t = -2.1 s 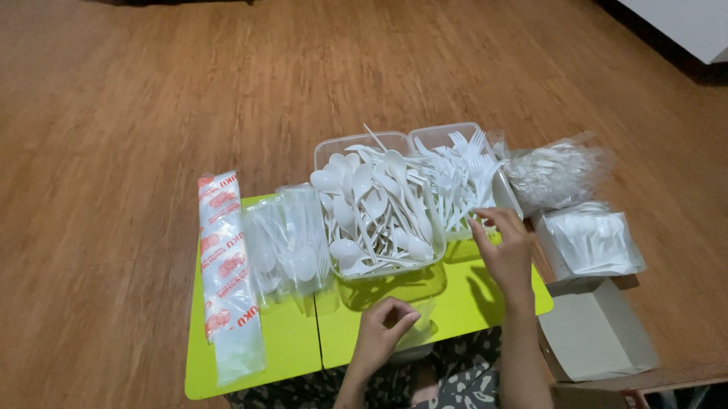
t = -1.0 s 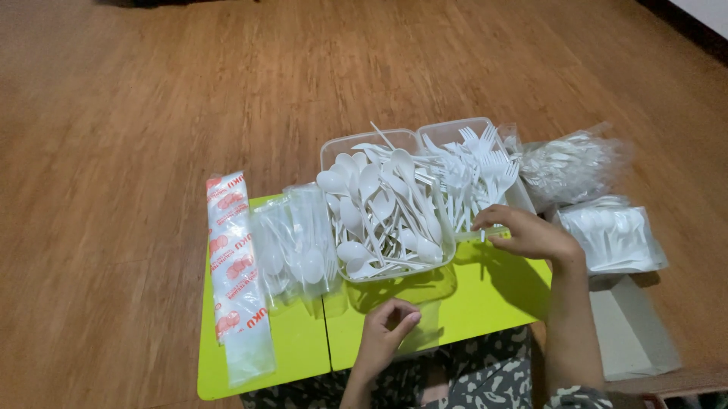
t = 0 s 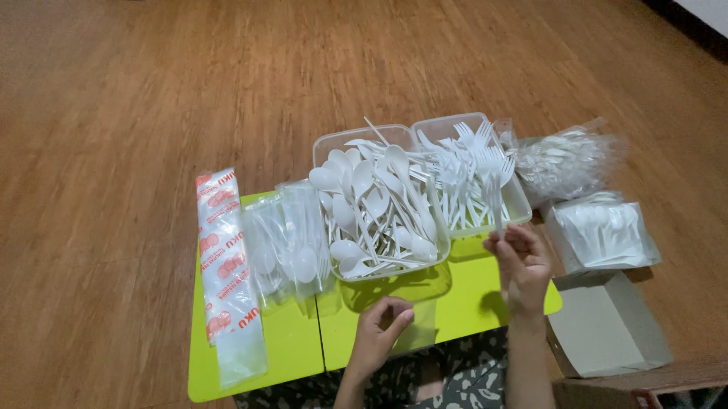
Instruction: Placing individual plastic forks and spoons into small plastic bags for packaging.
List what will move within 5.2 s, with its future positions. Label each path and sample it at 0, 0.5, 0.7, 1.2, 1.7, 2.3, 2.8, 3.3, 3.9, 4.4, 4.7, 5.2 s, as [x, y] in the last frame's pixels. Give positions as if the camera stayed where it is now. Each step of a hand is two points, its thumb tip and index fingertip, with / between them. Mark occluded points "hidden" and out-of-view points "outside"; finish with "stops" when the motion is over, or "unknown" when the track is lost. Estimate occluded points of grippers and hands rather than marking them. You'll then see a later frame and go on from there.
small clear plastic bag: [417, 326] [418, 330] [417, 333] [420, 337] [421, 339] [421, 340] [417, 348] [416, 358] stops
white plastic fork: [496, 208] [455, 276] [448, 274] [451, 278] [437, 294] [431, 302] [428, 320] [427, 341] [410, 360] stops
left hand: [411, 315]/[410, 314] [415, 318]/[415, 313] [418, 321]/[415, 320] [423, 327]/[416, 324] [419, 324]/[414, 318] [422, 330]/[418, 316] [423, 337]/[417, 322] [415, 323]/[406, 306] stops
right hand: [501, 246]/[511, 227] [436, 299]/[437, 285] [436, 300]/[437, 285] [436, 303]/[437, 282] [425, 315]/[424, 307] [421, 315]/[419, 313] [443, 292]/[454, 271] [427, 306]/[427, 302] [416, 315]/[420, 321] [422, 290]/[425, 277] [416, 251]/[425, 242] [415, 254]/[432, 246]

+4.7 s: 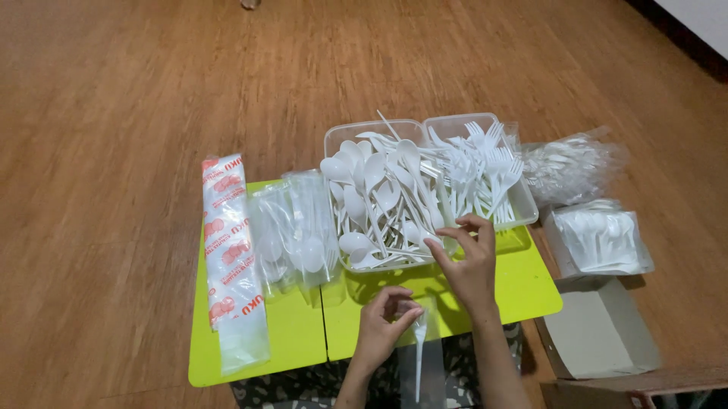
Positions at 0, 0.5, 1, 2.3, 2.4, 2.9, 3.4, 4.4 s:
white plastic spoon: [424, 239] [424, 239] [446, 226] [459, 283] [463, 288] [466, 279] [463, 281] [444, 295]
left hand: [419, 313]/[411, 297] [421, 314]/[413, 298] [421, 313]/[414, 298] [420, 321]/[421, 317] [421, 322]/[422, 318] [427, 321]/[423, 319] [429, 319]/[422, 317] [430, 321]/[423, 307]
right hand: [428, 244]/[438, 236] [425, 248]/[442, 241] [446, 239]/[458, 248] [468, 276]/[484, 254] [481, 275]/[485, 256] [481, 273]/[494, 249] [474, 275]/[486, 253] [460, 280]/[458, 272]

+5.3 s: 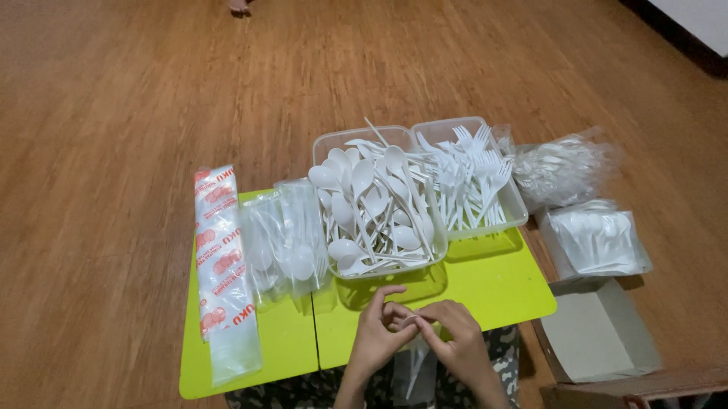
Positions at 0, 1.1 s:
left hand: [416, 327]/[405, 292] [424, 373]/[406, 334]
right hand: [419, 326]/[420, 316] [432, 361]/[426, 352]

